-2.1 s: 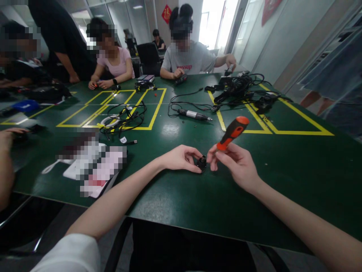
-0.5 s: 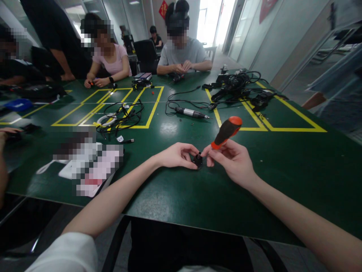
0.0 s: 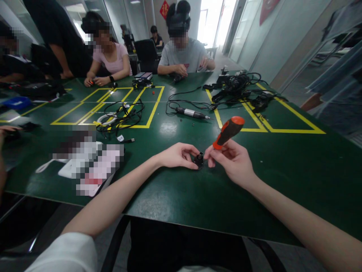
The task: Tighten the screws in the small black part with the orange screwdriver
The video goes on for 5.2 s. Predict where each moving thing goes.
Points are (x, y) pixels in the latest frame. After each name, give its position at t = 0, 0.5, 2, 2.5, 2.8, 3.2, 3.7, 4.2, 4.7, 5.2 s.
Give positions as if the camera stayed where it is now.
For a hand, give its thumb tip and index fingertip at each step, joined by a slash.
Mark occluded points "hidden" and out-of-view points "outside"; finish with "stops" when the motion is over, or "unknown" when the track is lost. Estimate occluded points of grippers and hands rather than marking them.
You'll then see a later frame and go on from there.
right hand: (225, 151)/(228, 153) (226, 150)/(227, 149) (225, 152)/(225, 151) (227, 152)/(223, 150) (224, 152)/(223, 155) (223, 153)/(225, 155) (225, 153)/(224, 153) (224, 152)/(222, 152) (225, 148)/(221, 156) (219, 154)/(224, 156)

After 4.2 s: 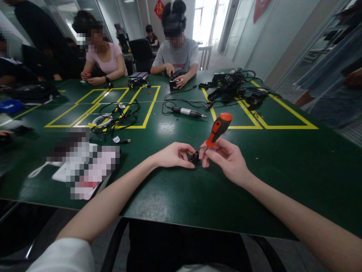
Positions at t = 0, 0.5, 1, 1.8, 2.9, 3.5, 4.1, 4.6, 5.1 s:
left hand: (212, 170)/(212, 159) (212, 170)/(212, 159) (212, 170)/(213, 159) (211, 170)/(212, 159) (210, 169)/(208, 158) (209, 168)/(204, 159) (208, 169)/(207, 156) stops

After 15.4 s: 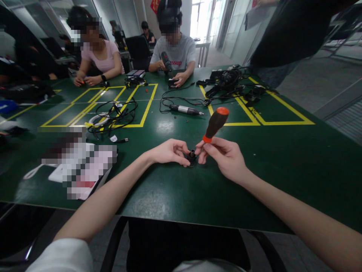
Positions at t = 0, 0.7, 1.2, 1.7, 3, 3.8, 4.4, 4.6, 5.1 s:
left hand: (207, 168)/(203, 157) (205, 168)/(212, 151) (206, 167)/(204, 158) (205, 169)/(211, 153) (206, 167)/(204, 157) (206, 169)/(210, 157) stops

